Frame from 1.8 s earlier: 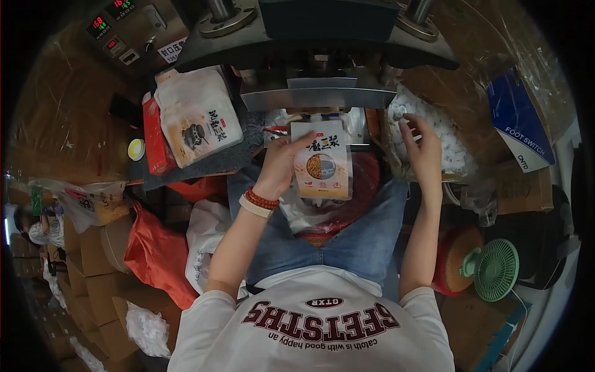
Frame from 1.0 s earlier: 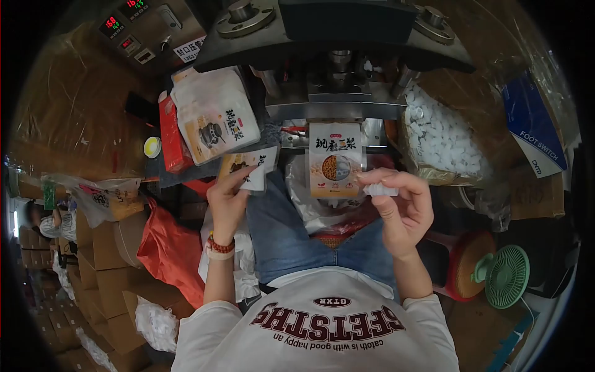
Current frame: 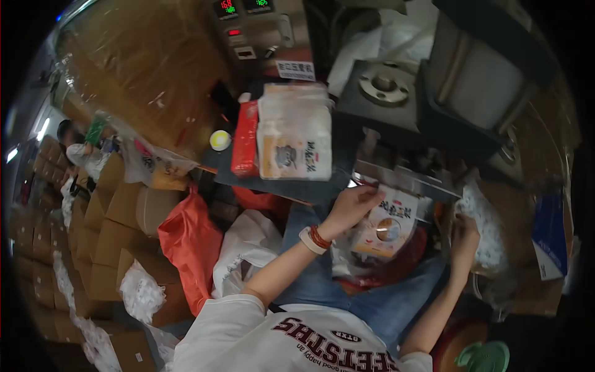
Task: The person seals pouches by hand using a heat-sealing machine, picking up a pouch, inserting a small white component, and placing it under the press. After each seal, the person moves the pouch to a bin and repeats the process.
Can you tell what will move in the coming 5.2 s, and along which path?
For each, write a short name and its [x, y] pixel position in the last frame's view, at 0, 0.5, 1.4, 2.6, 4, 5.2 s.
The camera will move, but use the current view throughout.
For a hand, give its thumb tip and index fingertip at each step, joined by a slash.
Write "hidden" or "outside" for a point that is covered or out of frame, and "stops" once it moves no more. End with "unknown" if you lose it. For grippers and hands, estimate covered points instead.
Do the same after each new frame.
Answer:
printed white and yellow pouch: [295, 155] [308, 195] [367, 253] [393, 228] hidden hidden
printed white and yellow pouch: hidden [298, 155] [298, 155] [344, 214] [398, 227] hidden
printed white and yellow pouch: hidden hidden hidden [308, 160] [320, 206] [387, 224]
printed white and yellow pouch: hidden hidden hidden hidden [303, 156] [312, 177]
small white plastic spout: hidden [426, 249] [396, 220] [406, 202] hidden hidden
left hand: [382, 200]/[377, 194] [311, 217]/[322, 199] [371, 240]/[373, 237] [330, 231]/[355, 221] [312, 219]/[330, 204] [321, 209]/[323, 179]
right hand: [458, 226]/[457, 216] [415, 251]/[428, 235] [408, 240]/[419, 217] [392, 249]/[399, 233] [410, 249]/[421, 235] [465, 218]/[470, 211]

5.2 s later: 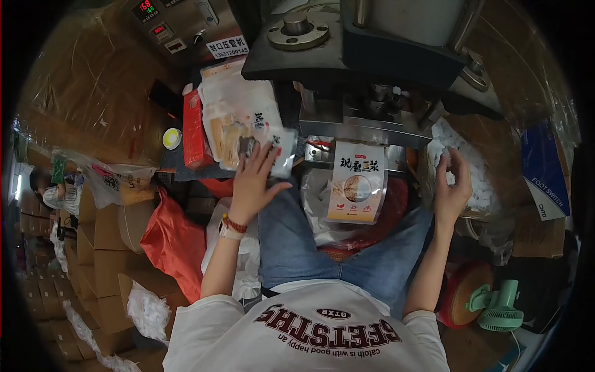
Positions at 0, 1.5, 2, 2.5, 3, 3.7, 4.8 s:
printed white and yellow pouch: [260, 151] [353, 195] [353, 195] [353, 195] [353, 195] hidden hidden
printed white and yellow pouch: [240, 123] [263, 155] [291, 186] [289, 187] [287, 195] [356, 187] hidden
printed white and yellow pouch: hidden [244, 129] [244, 129] [244, 129] [244, 129] [244, 129] [300, 209]
small white plastic spout: [443, 156] hidden [357, 175] hidden hidden hidden hidden
small white plastic spout: hidden hidden [360, 209] [375, 214] [356, 206] [359, 142] hidden
small white plastic spout: hidden hidden [369, 226] [392, 224] [413, 221] [439, 217] [349, 212]
left hand: [283, 182]/[277, 150] [284, 184]/[282, 158] [286, 207]/[301, 186] [288, 209]/[309, 192] [287, 218]/[306, 202] [352, 161]/[356, 166] [296, 217]/[317, 201]
right hand: [442, 161]/[446, 153] [440, 152]/[442, 146] [379, 204]/[356, 204] [367, 219]/[374, 205] [364, 221]/[367, 201] [441, 201]/[427, 200] [353, 222]/[354, 204]

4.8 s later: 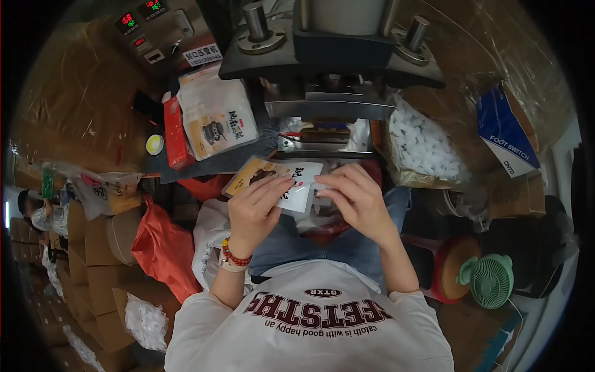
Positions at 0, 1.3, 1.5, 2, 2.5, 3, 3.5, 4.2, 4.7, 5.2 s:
printed white and yellow pouch: [274, 184] [323, 162] hidden hidden hidden hidden hidden hidden hidden hidden
printed white and yellow pouch: [221, 128] [263, 167] [272, 172] [325, 167] [318, 165] [318, 165] hidden hidden hidden hidden
printed white and yellow pouch: hidden [219, 126] [219, 126] [219, 126] [230, 142] [259, 176] [324, 160] [320, 160] hidden hidden
printed white and yellow pouch: hidden hidden hidden hidden hidden [220, 126] [220, 126] [247, 167] [298, 189] [318, 191]
small white plastic spout: hidden [354, 165] [313, 176] [325, 122] [325, 132] [325, 141] hidden hidden hidden hidden
small white plastic spout: hidden hidden hidden hidden [409, 134] [304, 181] [326, 126] hidden hidden hidden
small white plastic spout: hidden hidden hidden hidden hidden hidden hidden [334, 162] [318, 179] [324, 179]
left hand: [274, 198]/[290, 180] [260, 188]/[268, 170] [273, 194]/[286, 175] [320, 148]/[325, 155] [263, 172]/[250, 140] [266, 193]/[282, 177] [320, 143]/[324, 149] [255, 182]/[259, 167] [294, 202]/[304, 183] [300, 196]/[317, 180]
right hand: [324, 194]/[322, 178] [357, 174]/[356, 163] [322, 194]/[319, 172] [402, 137]/[405, 123] [406, 142]/[408, 135] [316, 194]/[309, 176] [400, 137]/[407, 126] [346, 170]/[341, 149] [338, 196]/[325, 176] [344, 191]/[334, 175]

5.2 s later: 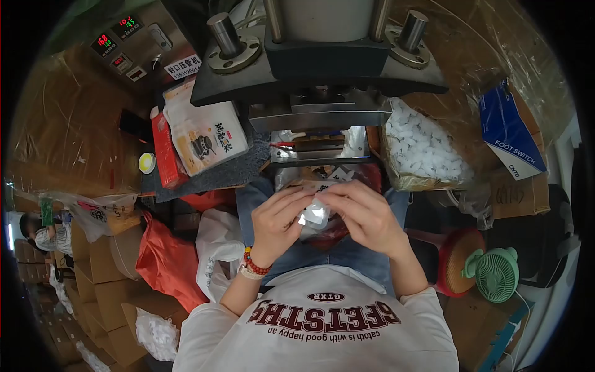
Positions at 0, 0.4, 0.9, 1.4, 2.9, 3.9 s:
printed white and yellow pouch: [312, 210] [310, 206] [323, 179] [323, 180] hidden hidden
printed white and yellow pouch: [210, 142] [210, 142] [210, 142] [232, 172] [320, 176] hidden
printed white and yellow pouch: hidden hidden hidden [207, 140] [207, 140] [304, 207]
left hand: [295, 213]/[311, 196] [297, 211]/[312, 194] [312, 152]/[317, 155] [251, 195]/[246, 168] [309, 159]/[311, 164] [297, 211]/[305, 199]
right hand: [340, 207]/[328, 194] [348, 206]/[333, 191] [402, 143]/[399, 132] [399, 150]/[395, 139] [399, 148]/[399, 136] [326, 209]/[322, 186]

